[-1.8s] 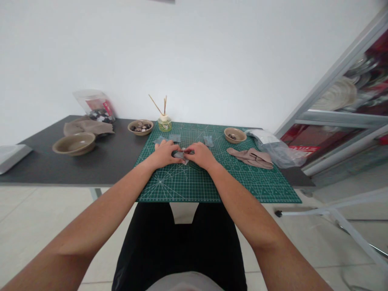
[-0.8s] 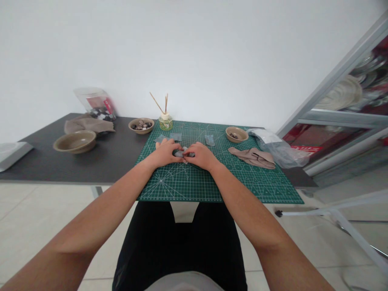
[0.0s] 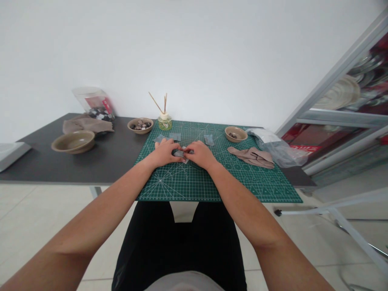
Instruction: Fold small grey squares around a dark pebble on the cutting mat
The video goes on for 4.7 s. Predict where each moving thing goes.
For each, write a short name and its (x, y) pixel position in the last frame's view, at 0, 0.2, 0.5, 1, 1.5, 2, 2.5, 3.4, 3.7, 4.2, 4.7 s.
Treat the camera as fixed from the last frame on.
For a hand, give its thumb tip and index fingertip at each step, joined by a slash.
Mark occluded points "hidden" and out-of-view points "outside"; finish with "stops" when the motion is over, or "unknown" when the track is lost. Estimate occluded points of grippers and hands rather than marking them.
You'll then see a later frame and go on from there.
small grey square sheet: (180, 154) (180, 154) (180, 154) (180, 154) (180, 154) (184, 157) (184, 153) (186, 145) (191, 146) (189, 145) (184, 145)
dark pebble: (188, 152) (190, 152) (187, 152) (188, 152) (187, 151) (182, 149) (176, 145) stops
left hand: (185, 161)/(180, 153) (185, 161)/(180, 152) (185, 161)/(180, 153) (185, 161)/(180, 153) (184, 161)/(180, 153) (181, 153)/(181, 153) (177, 149)/(178, 147) (179, 148)/(177, 146) stops
right hand: (184, 155)/(183, 153) (184, 157)/(186, 157) (182, 157)/(182, 155) (184, 155)/(184, 153) (185, 156)/(184, 152) (182, 152)/(185, 145) (180, 161)/(186, 149) (186, 150)/(191, 134) (189, 145)/(191, 141) (186, 147)/(187, 148) (185, 149)/(177, 143)

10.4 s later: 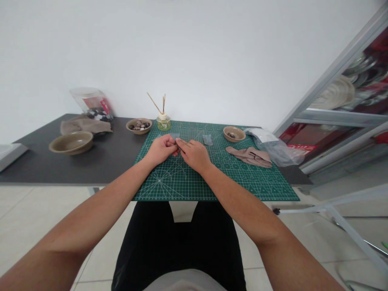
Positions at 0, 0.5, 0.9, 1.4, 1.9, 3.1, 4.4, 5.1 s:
small grey square sheet: (175, 141) (178, 139) (183, 144) (187, 144) stops
right hand: (181, 150)/(176, 139) (185, 146)/(180, 138) (184, 146)/(176, 141) (182, 146)/(181, 142) (181, 146)/(182, 144) stops

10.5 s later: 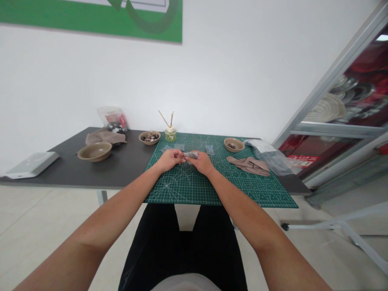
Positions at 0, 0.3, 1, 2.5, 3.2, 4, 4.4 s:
small grey square sheet: (191, 155) (190, 156) (193, 154) (184, 151) stops
right hand: (186, 158)/(187, 159) (186, 158)/(187, 158) (191, 155)/(191, 149) (187, 158)/(182, 150) stops

